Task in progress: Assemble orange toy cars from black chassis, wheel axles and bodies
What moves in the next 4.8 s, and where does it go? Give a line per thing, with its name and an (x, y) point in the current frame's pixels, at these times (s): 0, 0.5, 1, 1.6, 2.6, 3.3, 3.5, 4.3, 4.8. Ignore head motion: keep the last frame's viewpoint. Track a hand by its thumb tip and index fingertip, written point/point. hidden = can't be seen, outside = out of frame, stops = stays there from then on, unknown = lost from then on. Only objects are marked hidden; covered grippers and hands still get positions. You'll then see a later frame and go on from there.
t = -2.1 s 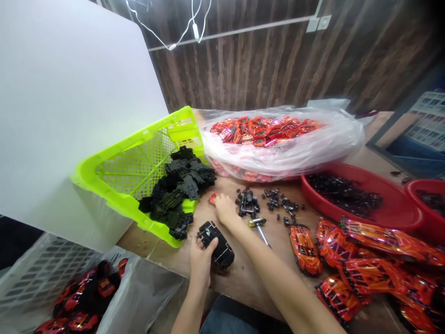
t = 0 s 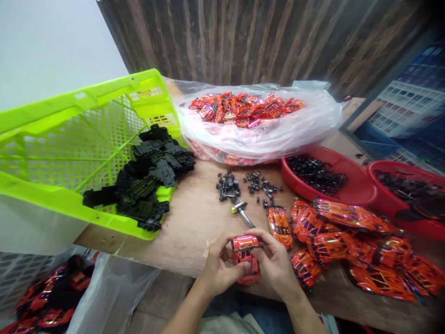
black car chassis: hidden hidden hidden hidden (228, 258) (224, 246) (224, 244) hidden hidden
orange car body: (246, 256) (230, 245) (225, 254) (231, 257) (223, 251) hidden hidden (243, 260) (219, 248)
small black-handled mallet: (251, 225) (251, 225) (251, 225) (251, 225) (251, 225) (260, 286) (259, 284) (262, 258) (262, 258)
left hand: (248, 266)/(241, 240) (227, 251)/(219, 231) (229, 249)/(224, 244) (229, 271)/(224, 227) (231, 249)/(225, 245) (221, 237)/(217, 231) (220, 236)/(216, 229) (224, 259)/(242, 248) (211, 251)/(221, 241)
right hand: (252, 246)/(246, 235) (237, 256)/(236, 237) (234, 255)/(233, 247) (239, 245)/(236, 246) (242, 231)/(240, 240) (275, 313)/(263, 314) (275, 311)/(265, 309) (250, 259)/(240, 248) (225, 257)/(220, 244)

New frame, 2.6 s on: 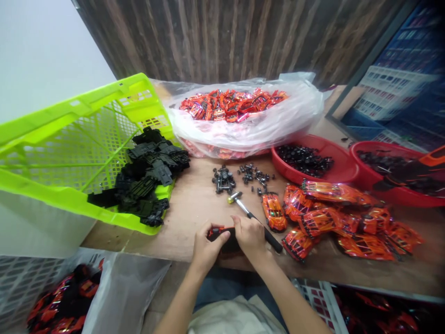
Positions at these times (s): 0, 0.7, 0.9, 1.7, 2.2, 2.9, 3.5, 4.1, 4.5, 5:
black car chassis: (227, 241) (223, 232) (223, 230) hidden hidden hidden hidden hidden hidden hidden
orange car body: (220, 231) hidden hidden (236, 233) (218, 231) (223, 234) (326, 191) (312, 208) stops
small black-handled mallet: (254, 220) (256, 259) (256, 259) (251, 228) stops
left hand: (228, 232)/(224, 230) (219, 224)/(215, 220) (218, 224)/(214, 218) (222, 240)/(237, 227) (211, 237)/(220, 227) (219, 237)/(223, 230) (239, 217)/(244, 202) (205, 205)/(205, 191) (166, 199)/(169, 197) (168, 183)/(173, 173)
right hand: (237, 216)/(237, 225) (271, 281)/(262, 285) (272, 282)/(264, 282) (245, 236)/(235, 228) (223, 240)/(218, 229) (228, 242)/(228, 226) (321, 211)/(318, 202) (284, 237)/(280, 227) (262, 192)/(257, 191) (235, 203)/(232, 201)

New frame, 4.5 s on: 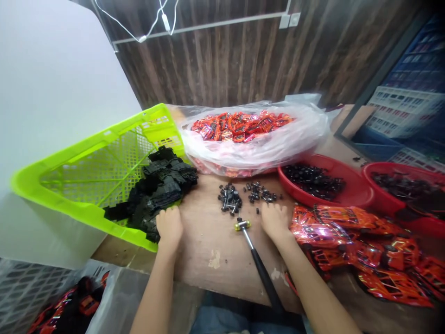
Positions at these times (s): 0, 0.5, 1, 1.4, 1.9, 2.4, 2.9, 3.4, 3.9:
black car chassis: hidden hidden (202, 228) (200, 239) (223, 248) (231, 254) (233, 248) (229, 250) (232, 252)
axle with black wheels: hidden (243, 222) (230, 255) (232, 254) (233, 244) (235, 235) stops
left hand: (174, 215)/(177, 213) (177, 200)/(182, 191) (199, 252)/(209, 250) (185, 236)/(192, 238) (219, 230)/(220, 219) (237, 245)/(237, 241) (235, 246)/(240, 240) (238, 245)/(236, 246) (237, 247)/(237, 244)
right hand: (269, 213)/(264, 211) (241, 223)/(238, 221) (248, 256)/(228, 242) (232, 258)/(231, 255) (226, 243)/(230, 242) (235, 243)/(237, 232) (237, 242)/(236, 233) (232, 242)/(229, 226) (234, 242)/(230, 226)

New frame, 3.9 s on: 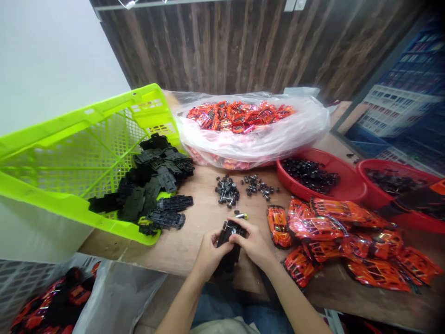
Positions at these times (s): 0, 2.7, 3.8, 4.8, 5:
black car chassis: (229, 245) hidden (215, 230) hidden hidden
orange car body: hidden (294, 79) (250, 241) (242, 239) (248, 251)
axle with black wheels: (235, 228) hidden (211, 215) hidden hidden
right hand: (232, 235)/(227, 219) (300, 85)/(297, 90) (245, 244)/(254, 232) (245, 242)/(247, 221) (247, 237)/(244, 228)

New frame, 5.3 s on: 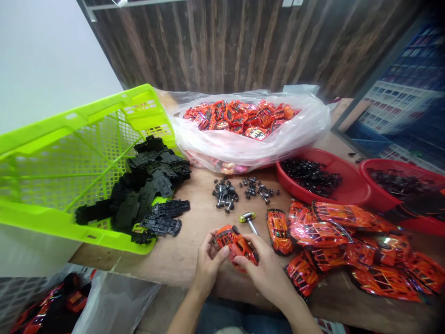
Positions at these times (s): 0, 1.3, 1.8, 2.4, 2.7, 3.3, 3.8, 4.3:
small black-handled mallet: (257, 237) (257, 237) (257, 237) (268, 279) (260, 280) (259, 255) stops
black car chassis: hidden hidden (220, 259) (224, 245) (223, 243) hidden hidden hidden
orange car body: (235, 246) (225, 251) (211, 247) (224, 246) (231, 245) (246, 244) (242, 246) (236, 250)
left hand: (228, 248)/(223, 232) (228, 256)/(224, 249) (220, 248)/(217, 248) (219, 238)/(216, 232) (218, 236)/(215, 230) (238, 252)/(249, 236) (236, 256)/(237, 236) (225, 256)/(239, 246)
right hand: (237, 256)/(235, 240) (241, 256)/(233, 261) (233, 235)/(235, 244) (270, 302)/(262, 289) (264, 297)/(258, 290) (252, 255)/(249, 233) (267, 249)/(262, 233) (249, 265)/(248, 240)

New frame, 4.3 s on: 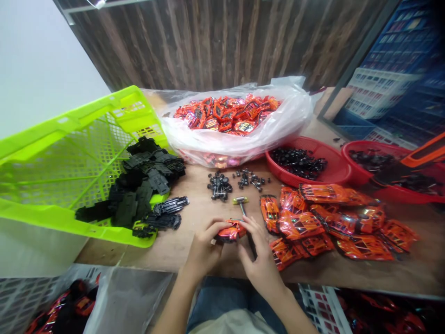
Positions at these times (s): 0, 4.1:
left hand: (221, 239)/(233, 228) (327, 189)/(301, 180)
right hand: (243, 243)/(241, 222) (363, 214)/(373, 220)

